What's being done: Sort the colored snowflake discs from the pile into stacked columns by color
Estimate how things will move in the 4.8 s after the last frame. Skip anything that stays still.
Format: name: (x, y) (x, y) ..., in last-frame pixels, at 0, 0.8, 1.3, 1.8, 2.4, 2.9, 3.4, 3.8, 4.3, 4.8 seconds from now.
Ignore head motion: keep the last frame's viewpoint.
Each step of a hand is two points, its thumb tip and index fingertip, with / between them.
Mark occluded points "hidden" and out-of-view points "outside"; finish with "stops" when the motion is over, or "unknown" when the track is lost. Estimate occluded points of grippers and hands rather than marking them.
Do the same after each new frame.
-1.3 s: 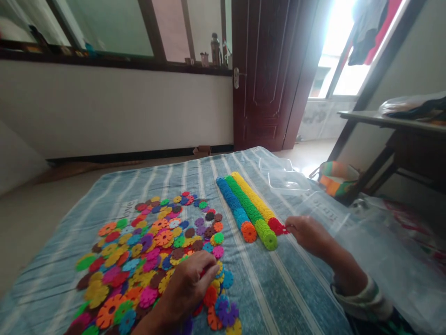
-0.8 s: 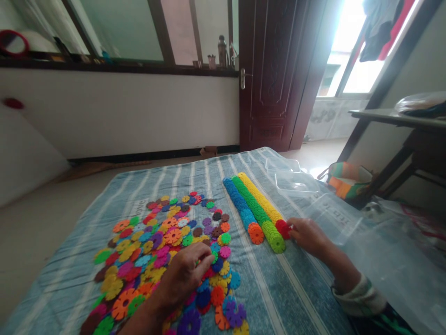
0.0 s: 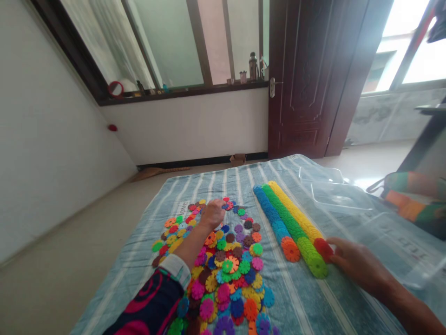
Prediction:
red snowflake disc: hidden (229, 221) (307, 265) (340, 248) (326, 251) stops
left hand: (221, 211)/(227, 208) (232, 220)/(236, 224) (306, 272)/(313, 278) (278, 274)/(280, 281) (244, 286)/(248, 292) (207, 269)/(212, 271) (215, 266)/(213, 253) (230, 276)/(229, 254) (233, 271)/(235, 257) (231, 255)/(230, 254)
right hand: (329, 253)/(323, 252) (332, 247)/(325, 244) (307, 274)/(303, 281) (345, 245)/(337, 249) (335, 257)/(327, 255) unknown

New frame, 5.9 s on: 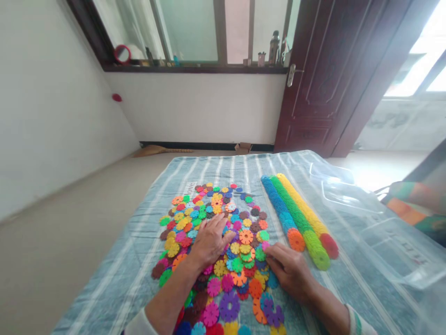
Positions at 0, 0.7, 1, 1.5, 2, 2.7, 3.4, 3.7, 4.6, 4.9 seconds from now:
orange snowflake disc: hidden hidden hidden (222, 205) (281, 258) (303, 237) (297, 239) (298, 240) (303, 238) (303, 238)
orange snowflake disc: hidden hidden hidden hidden hidden hidden hidden hidden (222, 220) (257, 248)
left hand: (233, 233)/(230, 222) (209, 211)/(213, 211) (218, 204)/(215, 206) (219, 206)/(218, 209) (269, 253)/(268, 261) (259, 249)/(257, 258) (224, 209)/(226, 214) (232, 210)/(231, 209) (220, 213)/(216, 214) (254, 237)/(247, 236)
right hand: (270, 257)/(266, 260) (268, 257)/(266, 262) (269, 257)/(266, 262) (270, 255)/(267, 261) (277, 250)/(275, 256) (307, 236)/(305, 241) (298, 246)/(296, 244) (299, 247)/(298, 247) (290, 248)/(292, 255) (276, 259)/(274, 256)

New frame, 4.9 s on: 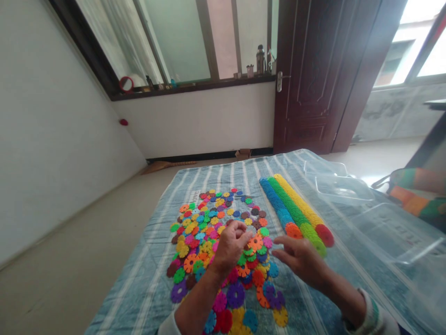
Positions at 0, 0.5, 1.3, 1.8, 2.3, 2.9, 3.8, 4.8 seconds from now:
orange snowflake disc: (255, 242) (285, 234) (293, 229) (294, 230) (296, 235) stops
left hand: (253, 233)/(247, 233) (263, 238)/(258, 241) (254, 236)/(250, 239) (236, 231)/(236, 229) (232, 242)/(238, 240) (232, 240)/(233, 237) (225, 236)/(227, 237) (262, 247)/(263, 256)
right hand: (274, 251)/(273, 249) (289, 235)/(290, 243) (299, 237)/(297, 234) (295, 244)/(292, 246) (282, 259)/(281, 265) (282, 259)/(281, 266) (283, 261)/(281, 268) (271, 250)/(270, 249)

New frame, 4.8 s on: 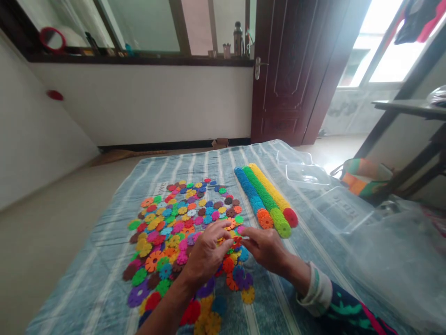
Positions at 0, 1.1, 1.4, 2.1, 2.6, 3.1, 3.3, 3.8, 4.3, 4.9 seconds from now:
orange snowflake disc: (236, 239) (266, 222) (267, 222) (265, 222) (266, 222) hidden hidden hidden hidden hidden
orange snowflake disc: (215, 231) (215, 231) (215, 231) (228, 226) (232, 224) (266, 222) stops
left hand: (231, 239)/(232, 247) (203, 227)/(205, 228) (185, 227)/(190, 229) (231, 229)/(229, 226) (231, 224)/(233, 227) (254, 227)/(257, 227) (235, 226)/(237, 228) (214, 245)/(216, 248) (223, 255)/(227, 242) (209, 236)/(205, 241)
right hand: (241, 240)/(241, 239) (272, 229)/(268, 222) (270, 228)/(266, 222) (272, 228)/(267, 221) (268, 224)/(264, 218) (269, 223)/(270, 228) (273, 222)/(272, 225) (273, 229)/(272, 226) (272, 228)/(272, 226) (267, 227)/(267, 227)

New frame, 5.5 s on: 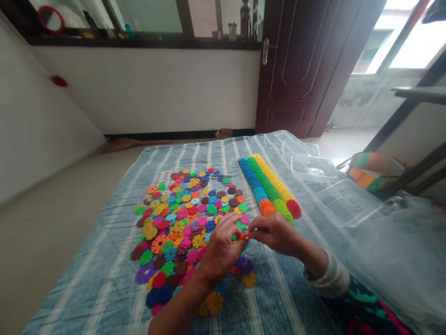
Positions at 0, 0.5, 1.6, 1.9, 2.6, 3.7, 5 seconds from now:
orange snowflake disc: (242, 236) (268, 214) (268, 213) (268, 213) (267, 213) hidden hidden
orange snowflake disc: (216, 250) (216, 250) (216, 250) (217, 249) (216, 239) (269, 213) (269, 214)
left hand: (247, 236)/(243, 244) (212, 236)/(211, 240) (213, 258)/(212, 251) (217, 252)/(216, 251) (213, 242)/(216, 243) (225, 236)/(228, 235) (235, 272)/(239, 262)
right hand: (248, 235)/(249, 240) (274, 214)/(275, 220) (272, 221)/(275, 221) (271, 220)/(275, 222) (270, 217)/(274, 221) (275, 215)/(277, 222) (272, 224)/(273, 222)

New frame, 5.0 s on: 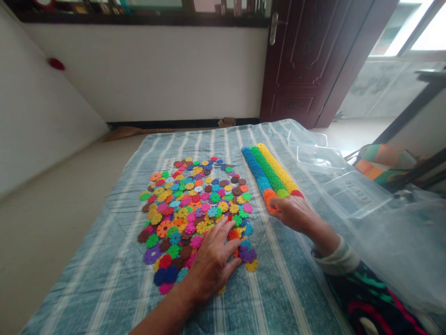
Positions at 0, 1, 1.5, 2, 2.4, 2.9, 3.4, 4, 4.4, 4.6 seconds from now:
orange snowflake disc: (233, 236) (243, 230) (273, 205) (273, 206) (271, 205) (270, 201) (274, 206) stops
light blue snowflake disc: hidden hidden (248, 226) (248, 226) (248, 226) (248, 226) (248, 226) (242, 228) (235, 214) (236, 214)
left hand: (236, 256)/(241, 248) (237, 229)/(240, 231) (241, 232)/(243, 235) (248, 243)/(248, 240) (250, 248)/(250, 244) (250, 250)/(250, 245) (244, 241)/(244, 238) (242, 239)/(240, 234) (243, 243)/(239, 236) (243, 243)/(240, 234)
right hand: (274, 213)/(274, 211) (249, 231)/(246, 224) (278, 206)/(283, 212) (281, 206)/(279, 205) (278, 212)/(277, 211) (270, 217)/(273, 219) (258, 232)/(259, 231) (252, 231)/(252, 232) (241, 218)/(242, 219) (242, 220)/(242, 219)

